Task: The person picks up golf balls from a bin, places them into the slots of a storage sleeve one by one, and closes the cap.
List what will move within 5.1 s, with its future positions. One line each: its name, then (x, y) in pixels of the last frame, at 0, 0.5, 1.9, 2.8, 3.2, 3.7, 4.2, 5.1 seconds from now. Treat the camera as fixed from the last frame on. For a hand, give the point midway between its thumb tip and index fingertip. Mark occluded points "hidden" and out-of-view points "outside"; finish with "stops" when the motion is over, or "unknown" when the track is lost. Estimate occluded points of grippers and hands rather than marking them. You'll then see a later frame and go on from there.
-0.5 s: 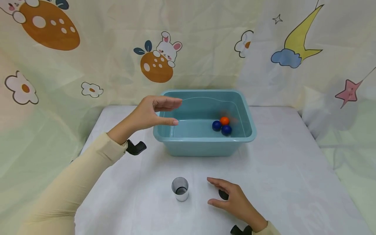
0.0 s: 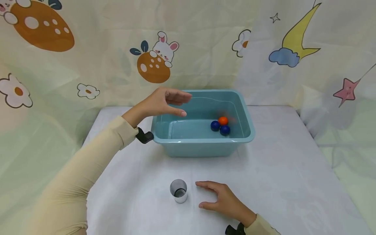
clear plastic storage sleeve: (179, 191) (179, 191) (179, 192) (191, 188) (199, 187) (216, 182) (231, 176) (247, 171)
left hand: (189, 105) (202, 96) (216, 111) (218, 121) (218, 123) stops
right hand: (198, 196) (193, 193) (181, 196) (190, 193) (199, 193) (216, 188) (230, 183) (246, 177)

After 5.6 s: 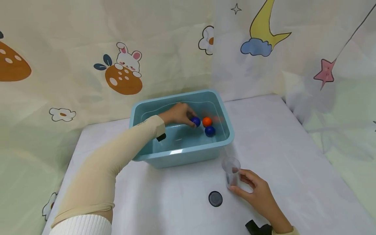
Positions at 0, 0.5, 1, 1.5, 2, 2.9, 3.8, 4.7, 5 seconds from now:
blue golf ball: (196, 121) (191, 121) (194, 126) (200, 136) (210, 148) (238, 182) (240, 183) stops
left hand: (197, 123) (194, 122) (198, 128) (203, 139) (213, 152) (225, 158) (212, 112) (211, 110) (211, 114)
right hand: (234, 180) (234, 179) (236, 180) (238, 180) (238, 180) (237, 179) (239, 180) stops

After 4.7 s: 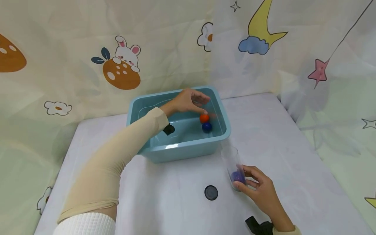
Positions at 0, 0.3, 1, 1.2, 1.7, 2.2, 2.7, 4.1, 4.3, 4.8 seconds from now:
blue golf ball: (207, 127) (207, 127) (207, 127) (207, 127) (208, 130) (209, 133) (208, 130) (199, 113) (200, 115) (201, 118)
left hand: (209, 106) (209, 111) (208, 122) (207, 124) (209, 129) (210, 134) (210, 131) (202, 114) (203, 116) (204, 119)

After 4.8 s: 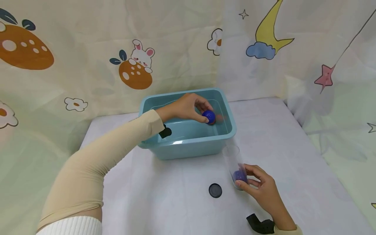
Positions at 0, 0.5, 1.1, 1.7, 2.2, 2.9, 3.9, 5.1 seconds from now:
blue golf ball: (209, 117) (208, 120) (210, 127) (214, 136) (220, 146) (230, 166) (233, 168) (238, 167)
left hand: (211, 118) (211, 121) (214, 128) (218, 137) (224, 147) (226, 147) (221, 106) (216, 103)

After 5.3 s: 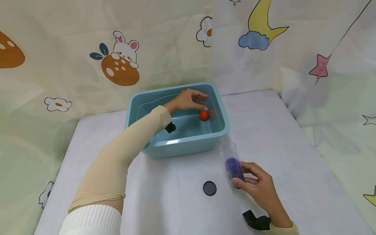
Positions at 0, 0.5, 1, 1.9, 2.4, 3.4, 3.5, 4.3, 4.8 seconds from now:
clear plastic storage sleeve: (232, 166) (232, 165) (232, 165) (232, 165) (232, 167) (227, 168) (227, 168) (224, 168) (222, 167)
blue golf ball: (236, 175) (236, 174) (236, 174) (236, 174) (236, 175) (231, 177) (231, 177) (229, 176) (227, 176)
blue golf ball: (232, 165) (232, 165) (232, 165) (232, 165) (232, 166) (227, 167) (227, 168) (224, 168) (222, 167)
orange golf ball: (204, 115) (204, 115) (204, 115) (205, 117) (204, 113) (196, 110) (196, 110) (192, 112) (191, 122)
left hand: (208, 103) (208, 111) (207, 114) (207, 118) (207, 114) (200, 112) (200, 112) (198, 113) (197, 124)
right hand: (236, 172) (236, 172) (236, 172) (236, 172) (236, 173) (232, 175) (232, 175) (229, 174) (227, 173)

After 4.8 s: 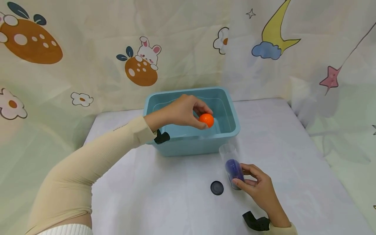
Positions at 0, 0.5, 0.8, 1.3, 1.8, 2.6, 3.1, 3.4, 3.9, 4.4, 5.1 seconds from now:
clear plastic storage sleeve: (232, 166) (230, 167) (230, 166) (233, 168) (234, 169) (237, 172) (236, 172) (231, 172) (212, 173) (195, 171) (184, 169)
black round cap: (217, 188) (217, 188) (217, 188) (217, 188) (217, 188) (217, 188) (216, 185) (210, 184) (190, 179) (175, 170) (166, 162)
blue golf ball: (236, 175) (234, 175) (234, 175) (237, 177) (236, 178) (236, 180) (234, 180) (230, 180) (210, 179) (193, 177) hidden
blue golf ball: (232, 166) (230, 166) (230, 165) (233, 167) (234, 169) (236, 173) (235, 173) (231, 173) (212, 173) (194, 173) hidden
orange golf ball: (206, 120) (209, 132) (214, 139) (228, 155) (231, 158) (236, 162) (236, 163) (232, 164) (214, 165) (196, 164) (184, 163)
left hand: (211, 123) (214, 133) (219, 141) (229, 151) (222, 157) (221, 185) (219, 188) (212, 186) (192, 181) (178, 172) (168, 164)
right hand: (237, 172) (235, 173) (234, 173) (236, 174) (237, 176) (239, 179) (237, 179) (233, 178) (214, 178) (196, 175) (186, 172)

